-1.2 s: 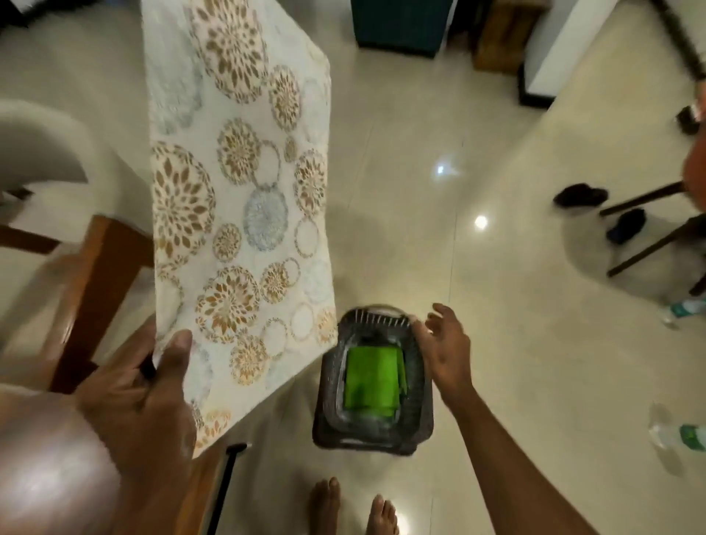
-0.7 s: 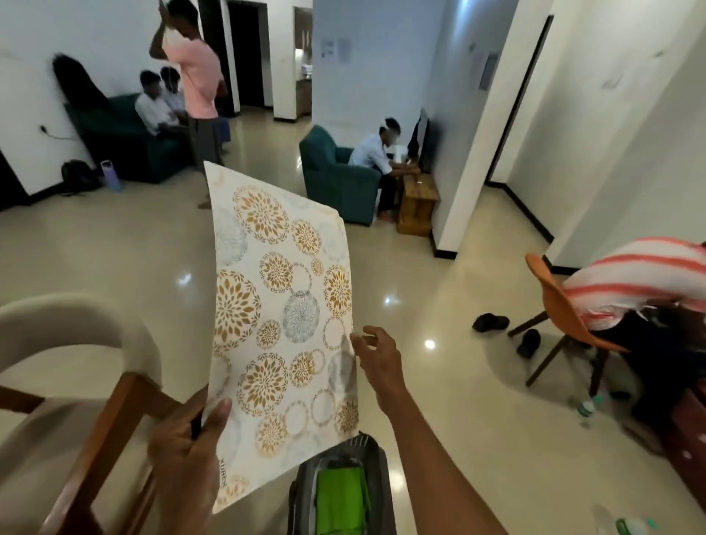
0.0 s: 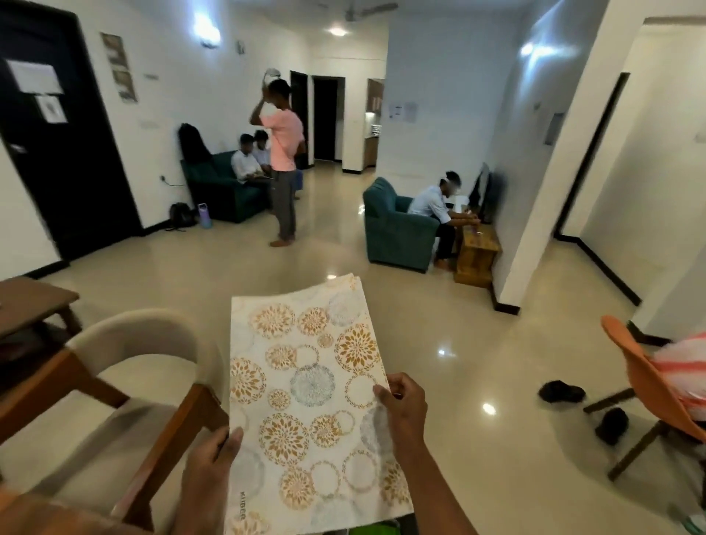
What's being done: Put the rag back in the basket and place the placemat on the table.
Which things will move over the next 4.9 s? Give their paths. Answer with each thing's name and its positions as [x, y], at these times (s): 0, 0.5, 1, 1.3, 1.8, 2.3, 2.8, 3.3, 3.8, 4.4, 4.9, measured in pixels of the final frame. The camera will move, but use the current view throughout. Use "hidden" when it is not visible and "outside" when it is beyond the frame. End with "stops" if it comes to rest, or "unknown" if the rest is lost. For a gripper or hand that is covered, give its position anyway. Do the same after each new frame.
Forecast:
white floral placemat: [307, 399] [197, 525] outside outside outside outside outside outside outside outside outside

